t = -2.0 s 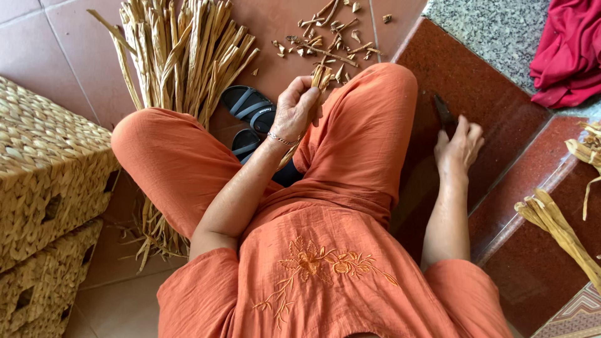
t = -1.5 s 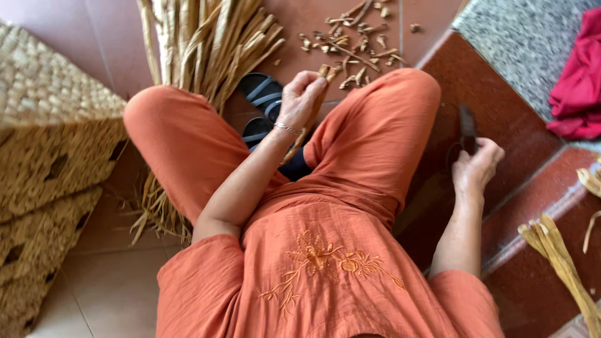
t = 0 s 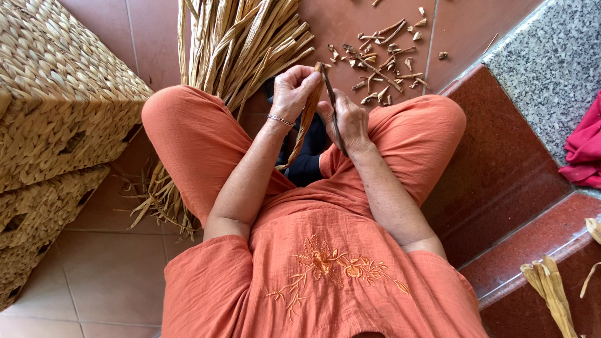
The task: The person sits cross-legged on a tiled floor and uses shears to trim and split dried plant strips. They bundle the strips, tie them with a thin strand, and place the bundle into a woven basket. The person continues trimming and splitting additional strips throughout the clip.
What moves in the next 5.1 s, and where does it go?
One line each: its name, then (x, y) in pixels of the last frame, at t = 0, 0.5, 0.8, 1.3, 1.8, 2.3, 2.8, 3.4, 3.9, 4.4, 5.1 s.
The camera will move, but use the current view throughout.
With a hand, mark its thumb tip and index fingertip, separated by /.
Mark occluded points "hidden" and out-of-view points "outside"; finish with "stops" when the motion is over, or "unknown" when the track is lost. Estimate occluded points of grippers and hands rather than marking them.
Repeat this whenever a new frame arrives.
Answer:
dark metal shears: (333, 107) (364, 93) (357, 90) (347, 88) (370, 80) (385, 87) (348, 95) (347, 103) (362, 90) (376, 86) (361, 86)
small bunch of dried plant strips: (310, 105) (289, 102) (257, 98) (263, 99) (313, 98) (324, 105) (310, 98) (311, 97) (301, 96) (275, 65) (300, 69)
left hand: (320, 76)/(320, 76) (278, 60)/(279, 61) (257, 44)/(247, 42) (268, 52)/(257, 47) (339, 81)/(337, 77) (347, 91)/(347, 86) (329, 65)/(330, 65) (331, 69)/(332, 73) (317, 52)/(318, 57) (285, 41)/(282, 35) (323, 37)/(320, 43)
right hand: (320, 101)/(331, 93) (371, 77)/(349, 87) (367, 75)/(343, 86) (349, 78)/(333, 89) (342, 80)/(353, 73) (357, 90)/(367, 75) (335, 91)/(338, 73) (336, 95)/(339, 95) (363, 82)/(345, 88) (398, 74)/(360, 76) (356, 76)/(349, 74)

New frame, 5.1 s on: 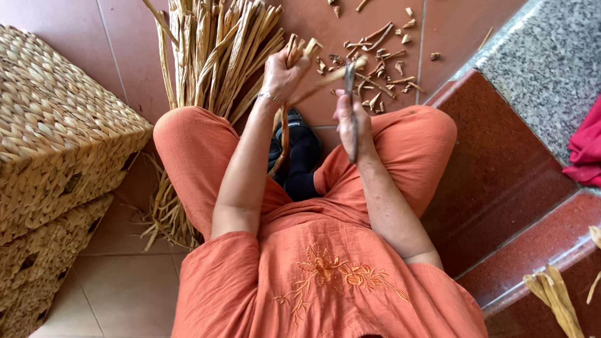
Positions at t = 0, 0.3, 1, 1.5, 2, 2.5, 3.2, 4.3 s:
dark metal shears: (351, 108) (347, 117) (340, 118) (352, 112) (421, 117) (497, 134) (467, 166) (467, 166)
small bunch of dried plant strips: (288, 89) (305, 108) (307, 113) (310, 118) (311, 125) (315, 120) (310, 124) (279, 115)
left hand: (309, 55)/(306, 60) (327, 82)/(326, 83) (327, 84)/(326, 87) (333, 94)/(332, 95) (335, 123)/(338, 117) (330, 118)/(325, 122) (312, 123)/(318, 115) (290, 104)/(283, 93)
right hand: (345, 96)/(338, 91) (336, 108)/(342, 91) (331, 112)/(335, 109) (348, 100)/(338, 107) (411, 95)/(403, 99) (474, 126)/(495, 121) (420, 109)/(413, 94) (327, 129)/(327, 122)

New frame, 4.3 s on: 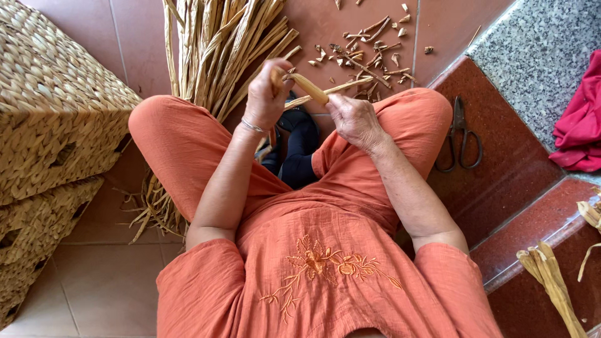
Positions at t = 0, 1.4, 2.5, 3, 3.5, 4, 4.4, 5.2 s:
small bunch of dried plant strips: (282, 89) (301, 106) (296, 98) (311, 105) (322, 121) (309, 98) (318, 99) (333, 101)
left hand: (292, 80)/(286, 67) (316, 103)/(319, 90) (313, 86)/(317, 83) (324, 107)/(326, 112) (328, 107)/(325, 92) (317, 100)/(323, 101) (328, 94)/(325, 89) (350, 95)/(352, 86)
right hand: (328, 104)/(328, 97) (337, 97)/(337, 100) (342, 90)/(349, 69) (380, 66)/(375, 64) (402, 73)/(392, 81) (387, 65)/(385, 58) (370, 75)/(373, 77) (382, 74)/(353, 54)

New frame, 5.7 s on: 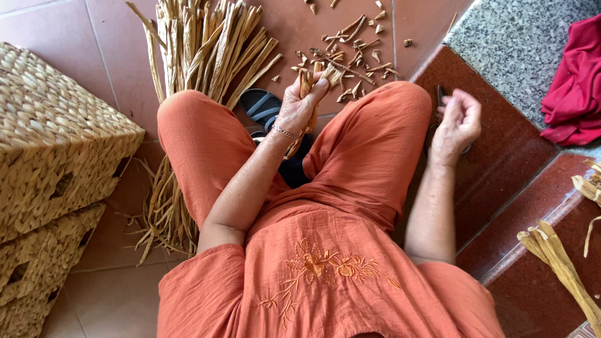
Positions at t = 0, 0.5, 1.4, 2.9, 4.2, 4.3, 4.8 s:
dark metal shears: (443, 113) (444, 121) (307, 105) (327, 89) (330, 79) (331, 78) (328, 87)
small bunch of dried plant strips: (306, 99) (301, 94) (271, 85) (292, 102) (255, 96) (260, 92) (281, 81)
left hand: (324, 86)/(327, 78) (319, 80)/(307, 57) (280, 65)/(279, 59) (310, 95)/(302, 65) (273, 75)/(272, 70) (277, 73)/(276, 69) (298, 55)/(295, 49)
right hand: (454, 93)/(455, 90) (441, 131)/(457, 119) (302, 107)/(298, 86) (312, 90)/(315, 85) (318, 84)/(320, 86) (319, 86)/(321, 87) (320, 82)/(314, 84)

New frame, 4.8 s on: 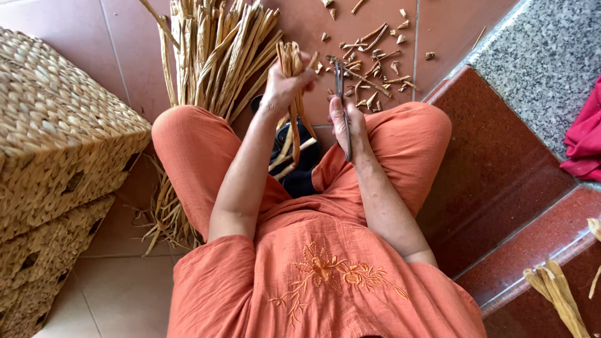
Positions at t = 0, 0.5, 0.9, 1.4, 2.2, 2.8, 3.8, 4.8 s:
dark metal shears: (343, 109) (334, 119) (330, 117) (363, 108) (353, 112) (340, 111) (333, 120) (344, 106)
small bunch of dried plant strips: (294, 94) (295, 108) (293, 106) (264, 97) (273, 101) (296, 101) (297, 107) (257, 95)
left hand: (314, 69)/(311, 62) (316, 87)/(315, 89) (312, 83)/(310, 90) (280, 70)/(274, 60) (285, 74)/(283, 70) (321, 70)/(321, 71) (320, 80)/(317, 83) (267, 41)/(263, 45)
right hand: (335, 99)/(328, 98) (325, 112)/(327, 100) (320, 110)/(325, 110) (384, 90)/(349, 92) (366, 97)/(338, 103) (329, 97)/(329, 103) (322, 111)/(328, 96) (350, 86)/(328, 95)

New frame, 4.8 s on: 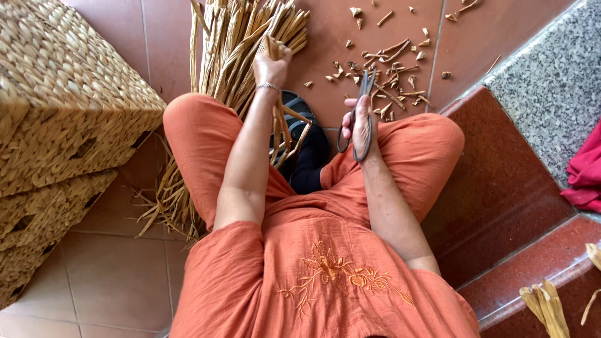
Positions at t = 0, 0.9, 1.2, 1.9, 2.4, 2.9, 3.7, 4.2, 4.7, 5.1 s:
dark metal shears: (360, 113) (356, 115) (349, 119) (348, 120) (348, 119) (365, 111) (353, 117) (376, 108) (376, 109) (351, 116)
small bunch of dried plant strips: (276, 92) (289, 67) (314, 104) (316, 109) (317, 108) (305, 100) (279, 85) (303, 114) (323, 112) (310, 106)
left hand: (293, 42)/(289, 45) (312, 24)/(307, 20) (344, 79)/(340, 88) (342, 79)/(342, 87) (342, 83)/(338, 92) (336, 70)/(320, 66) (287, 47)/(285, 35) (327, 108)/(326, 103) (353, 105)/(351, 101) (334, 80)/(335, 81)
right hand: (369, 93)/(346, 101) (355, 102)/(341, 105) (342, 103)/(340, 101) (341, 106)/(342, 99) (341, 106)/(341, 119) (370, 94)/(350, 93) (354, 105)/(338, 108) (362, 98)/(361, 95) (362, 100)/(362, 102) (340, 102)/(343, 89)

